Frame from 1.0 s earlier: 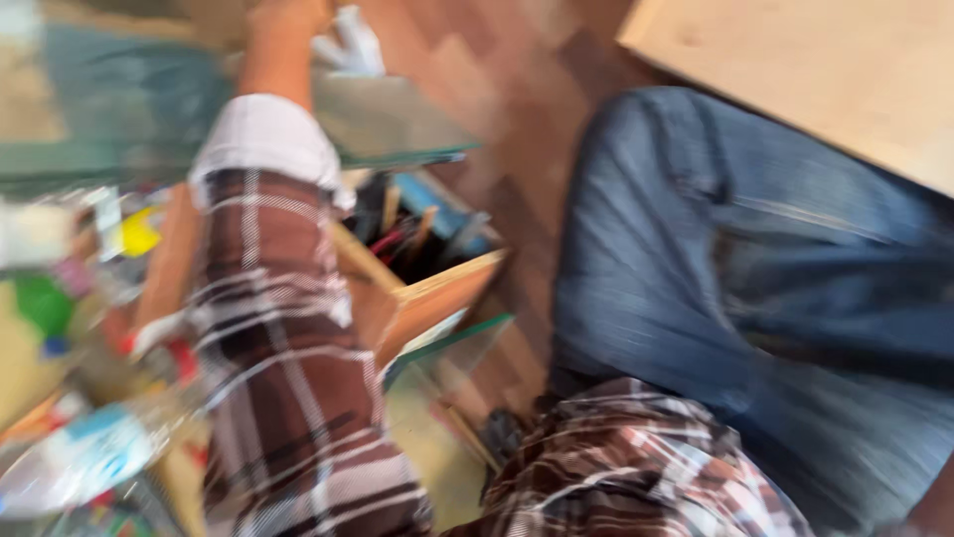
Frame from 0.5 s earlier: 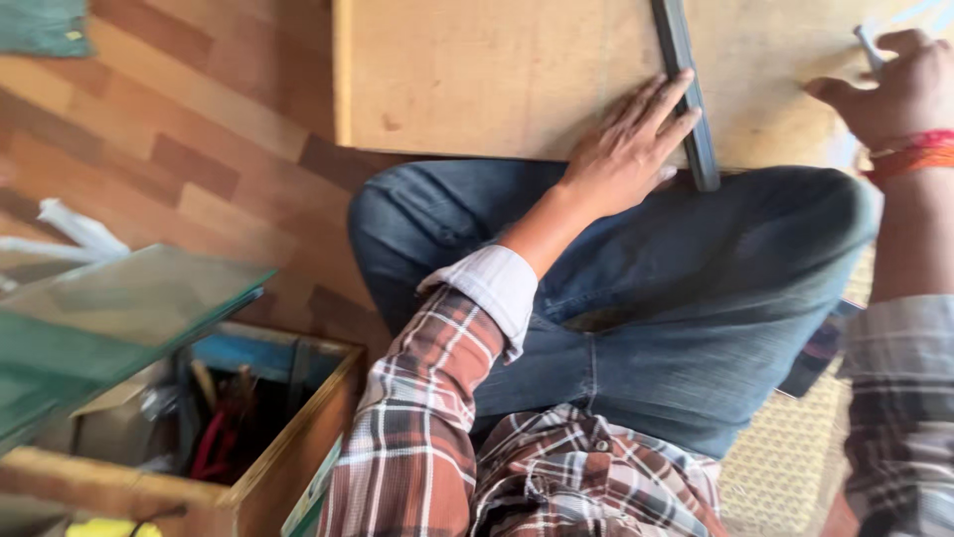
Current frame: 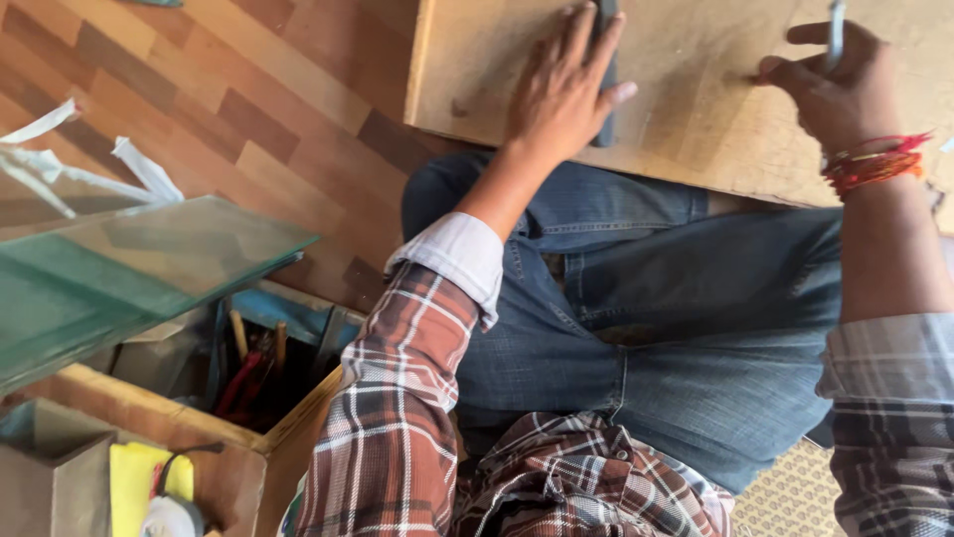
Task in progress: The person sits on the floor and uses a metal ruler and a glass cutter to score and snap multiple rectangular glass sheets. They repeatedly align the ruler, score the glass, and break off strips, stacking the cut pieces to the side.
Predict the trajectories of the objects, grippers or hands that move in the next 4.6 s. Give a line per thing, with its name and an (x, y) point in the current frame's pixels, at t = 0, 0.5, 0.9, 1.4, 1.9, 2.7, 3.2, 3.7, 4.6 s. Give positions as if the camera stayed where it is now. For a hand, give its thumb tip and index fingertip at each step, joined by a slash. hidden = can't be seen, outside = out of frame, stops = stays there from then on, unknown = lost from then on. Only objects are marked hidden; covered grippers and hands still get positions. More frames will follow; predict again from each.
long dark metal ruler: (605, 63) (520, 15) (556, 34) (646, 65) (657, 80) stops
silver pen-style glass cutter: (835, 37) (748, 20) (760, 36) (727, 90) (766, 112) (684, 135) (710, 23) outside (657, 149)
left hand: (631, 88)/(615, 14) (563, 84)/outside (576, 97)/(574, 28) (635, 160)/(663, 28) (626, 172)/(665, 37) (628, 175)/(667, 37) (631, 169)/(672, 25) (624, 155)/(669, 30) (623, 162)/(671, 39)
right hand: (770, 65)/(793, 41) (682, 37)/(700, 8) (704, 22)/(705, 11) (724, 11)/(695, 23) (801, 89)/(734, 94) (675, 125)/(684, 115) unknown

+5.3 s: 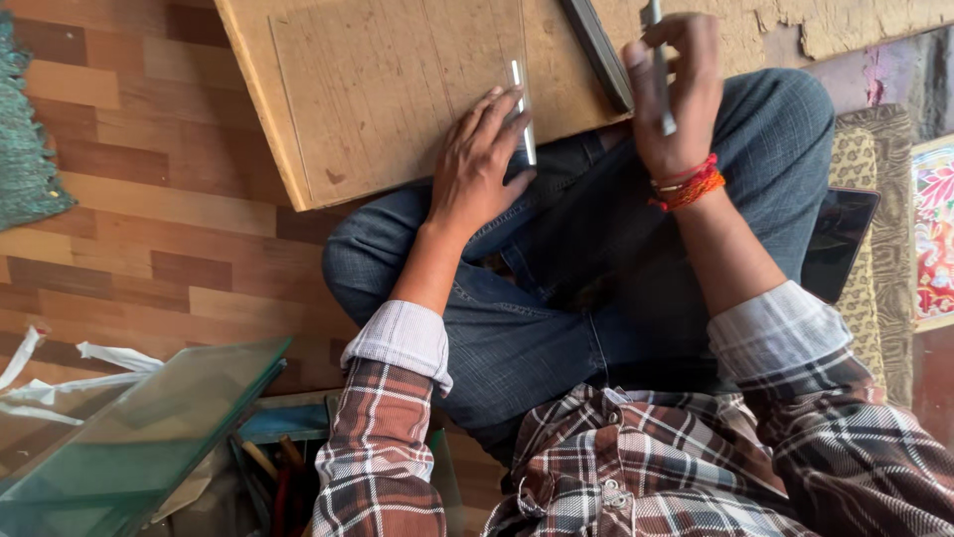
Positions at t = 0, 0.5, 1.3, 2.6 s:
long dark metal ruler: (595, 48) outside stops
silver pen-style glass cutter: (659, 67) (584, 111) (598, 46) outside
clear rectangular glass sheet: (402, 92) (405, 86) (349, 29) hidden
left hand: (526, 173)/(526, 115) (533, 143)/(529, 125) (540, 57)/(522, 41) unknown
right hand: (628, 53)/(642, 42) (551, 131)/(558, 117) (567, 36)/(570, 26) outside

